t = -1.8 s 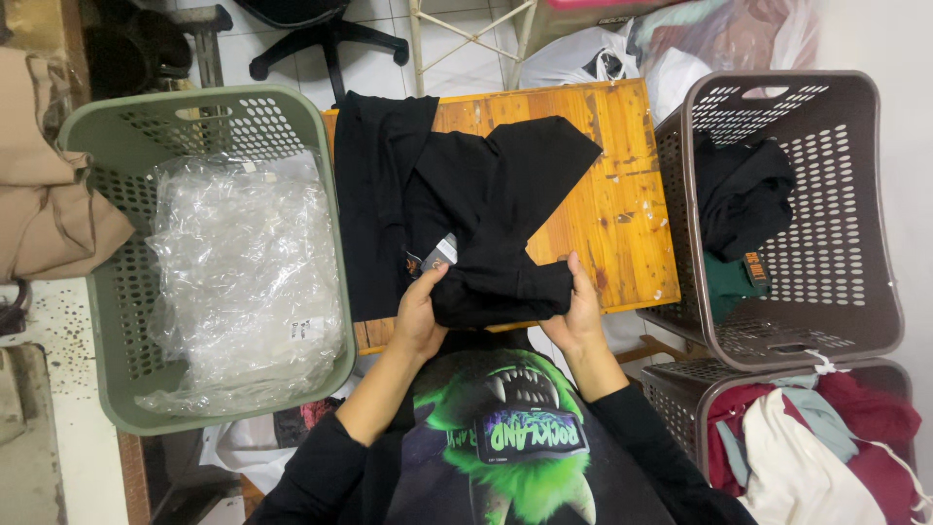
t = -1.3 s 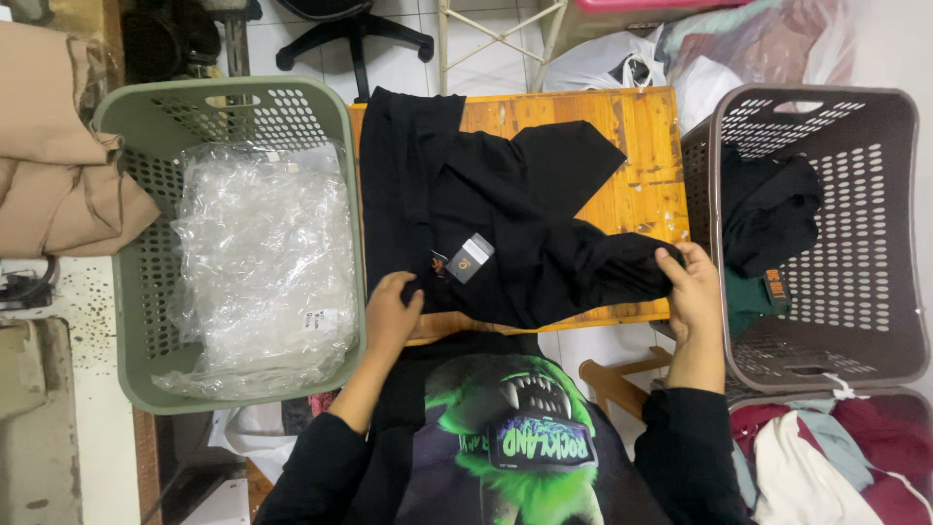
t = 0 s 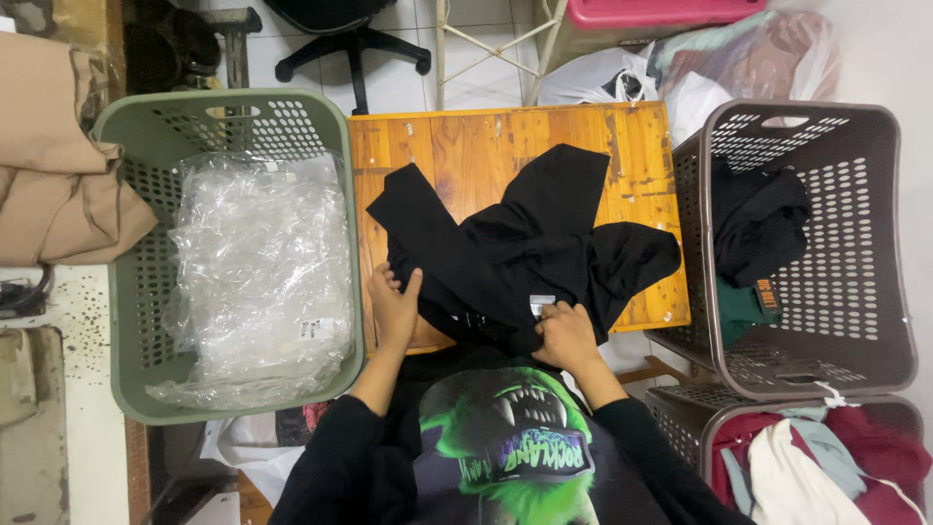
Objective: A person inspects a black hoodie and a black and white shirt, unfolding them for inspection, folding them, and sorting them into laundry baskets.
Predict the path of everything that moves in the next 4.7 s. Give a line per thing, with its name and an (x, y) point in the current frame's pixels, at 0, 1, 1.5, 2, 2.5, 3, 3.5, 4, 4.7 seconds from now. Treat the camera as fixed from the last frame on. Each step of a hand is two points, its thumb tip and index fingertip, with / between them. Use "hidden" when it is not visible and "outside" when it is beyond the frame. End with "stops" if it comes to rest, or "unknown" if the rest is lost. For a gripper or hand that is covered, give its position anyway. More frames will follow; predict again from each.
black T-shirt with white lettering: (525, 255) (540, 262) (534, 269) (537, 267) (539, 264) (539, 267) (539, 266) (549, 260) (557, 258)
left hand: (419, 271)/(388, 266) (505, 355)/(492, 354) (468, 299)/(467, 302) (493, 339)/(478, 334) (461, 304)/(449, 302) (435, 245)/(452, 249) (432, 278)/(457, 250) (442, 283)/(421, 216) (454, 299)/(484, 228)
right hand: (534, 352)/(540, 339) (499, 294)/(489, 303) (477, 327)/(468, 305) (488, 319)/(486, 309) (524, 294)/(517, 291) (544, 255)/(532, 252) (574, 270)/(561, 242) (562, 284)/(592, 232) (506, 296)/(497, 284)

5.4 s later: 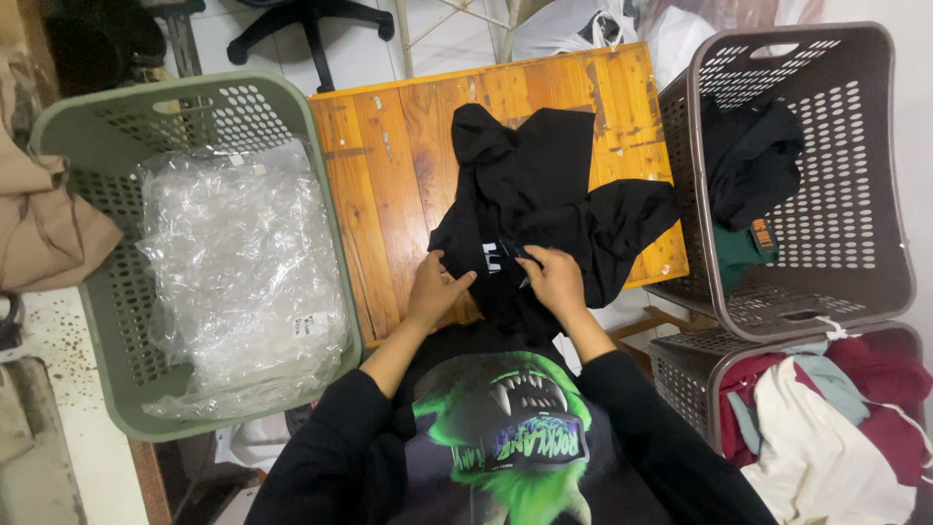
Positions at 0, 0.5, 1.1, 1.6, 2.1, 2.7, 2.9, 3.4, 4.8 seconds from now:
black T-shirt with white lettering: (536, 219) (543, 220) (503, 224) (485, 222) (471, 231) (480, 252) (479, 250) (483, 244) (596, 220)
left hand: (476, 275)/(443, 253) (503, 249)/(500, 248) (490, 259)/(447, 218) (461, 279)/(473, 265) (446, 278)/(465, 291) (397, 326)/(387, 313) (391, 268)/(396, 256) (391, 245)/(393, 235) (585, 308)/(590, 282)
right hand: (518, 262)/(520, 253) (507, 290)/(498, 259) (541, 264)/(526, 242) (516, 263)/(493, 241) (486, 280)/(495, 211) (528, 264)/(536, 244) (540, 263)/(546, 219) (533, 249)/(535, 244) (679, 119)/(641, 100)

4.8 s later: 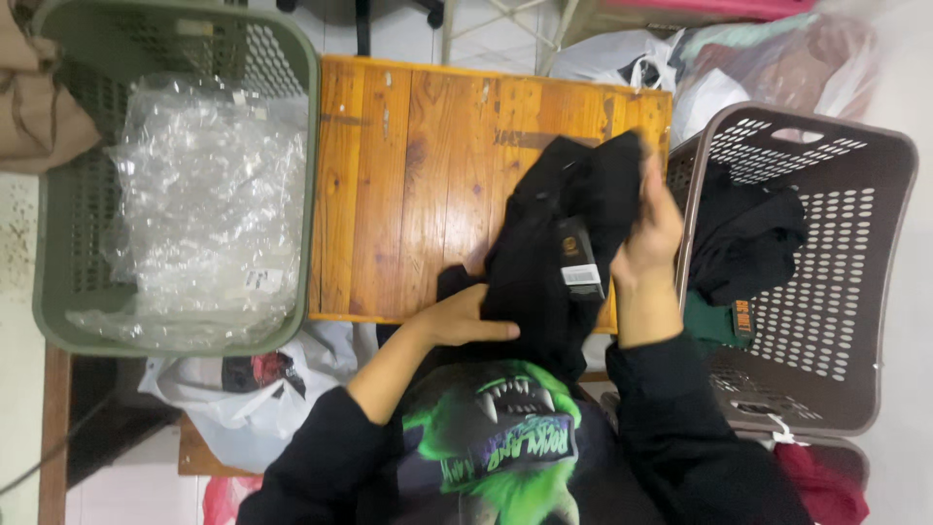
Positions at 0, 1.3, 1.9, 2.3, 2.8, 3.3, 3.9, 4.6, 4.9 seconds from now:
black T-shirt with white lettering: (554, 248) (455, 200) (460, 237) (458, 238) (470, 187) (464, 190) (452, 210) (457, 240) (453, 249)
left hand: (518, 333)/(533, 309) (385, 286)/(403, 242) (322, 286)/(297, 254) (274, 163)/(223, 142) (435, 279)/(412, 271) (387, 247)/(389, 240) (286, 242)/(293, 234) (277, 270)/(279, 274) (190, 251)/(212, 263)
right hand: (661, 169)/(630, 139) (566, 256)/(565, 240) (631, 291)/(610, 299) (681, 240)/(648, 237) (503, 274)/(518, 273) (512, 270)/(512, 265) (563, 268)/(567, 260) (587, 335)/(583, 347) (662, 388)/(668, 375)

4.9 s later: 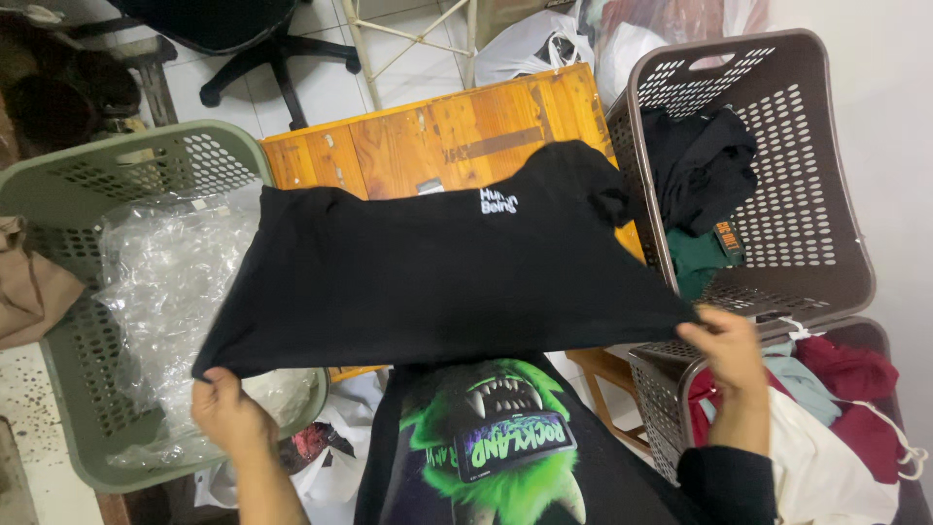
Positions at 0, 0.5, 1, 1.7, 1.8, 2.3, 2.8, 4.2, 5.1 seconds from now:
black T-shirt with white lettering: (445, 274) (456, 294) (454, 258) (455, 240) (454, 235) (579, 241) (676, 276) (902, 299) (727, 310)
left hand: (211, 364)/(233, 366) (177, 405)/(195, 366) (323, 286)/(290, 279) (350, 312)/(345, 292) (347, 269)/(325, 276) (418, 197)/(469, 168) (598, 205)/(616, 196) (776, 331)/(820, 265) (650, 341)/(673, 271)
right hand: (678, 330)/(679, 317) (748, 282)/(727, 276) (578, 214)/(606, 192) (580, 247)/(573, 222) (598, 228)/(608, 211) (692, 275)/(651, 243) (795, 376)/(787, 342) outside (768, 345)/(784, 355)

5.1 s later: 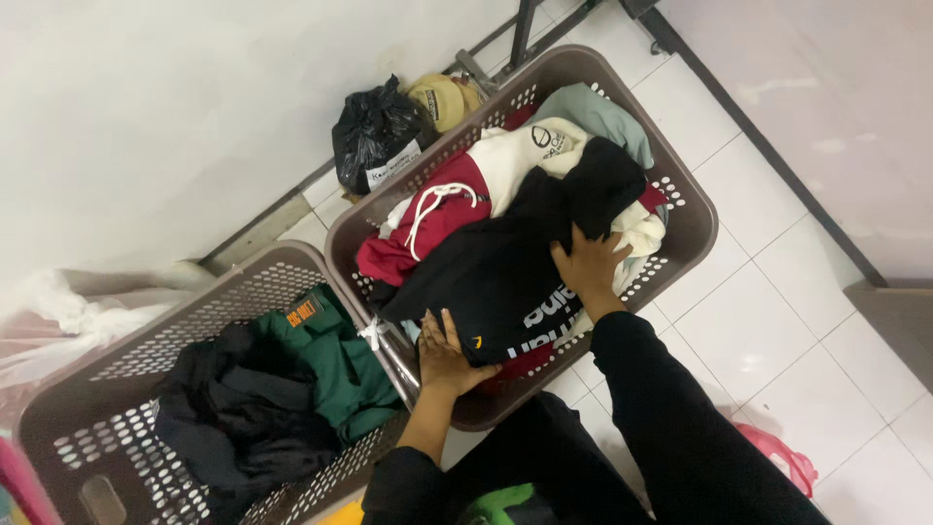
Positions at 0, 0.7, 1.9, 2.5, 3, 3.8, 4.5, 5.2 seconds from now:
left hand: (500, 374)/(441, 311) (431, 472)/(424, 440) outside outside outside outside outside outside
right hand: (554, 244)/(573, 221) (422, 389)/(414, 342) outside outside outside outside outside outside

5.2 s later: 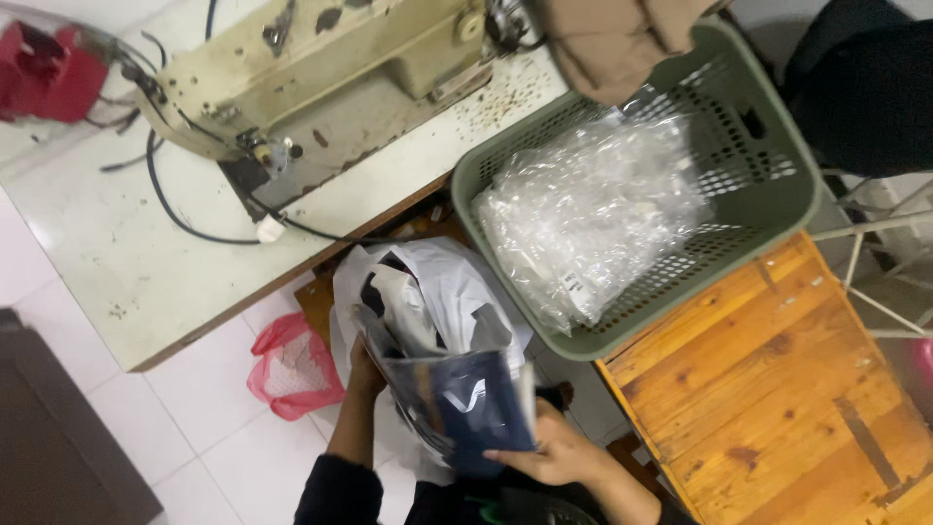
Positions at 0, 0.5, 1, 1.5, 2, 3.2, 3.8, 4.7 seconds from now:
navy garment in clear packaging: (466, 408) (621, 411) (695, 441) (485, 367) (428, 336) (653, 390) (875, 496) (821, 460)
cream and grey packaged clothing: (401, 382) (473, 326) (556, 358) (372, 370) (353, 365) (410, 321) stops
left hand: (393, 338)/(400, 325) (482, 332)/(487, 318) (585, 346)/(583, 333) (379, 375)/(372, 354) (356, 357)/(312, 361) (579, 385)/(578, 356) outside (743, 462)/(777, 427)
right hand: (483, 454)/(502, 452) (708, 476)/(706, 473) (788, 499)/(793, 488) (553, 369)/(553, 355) (468, 313)/(478, 277) (719, 436)/(721, 420) outside outside

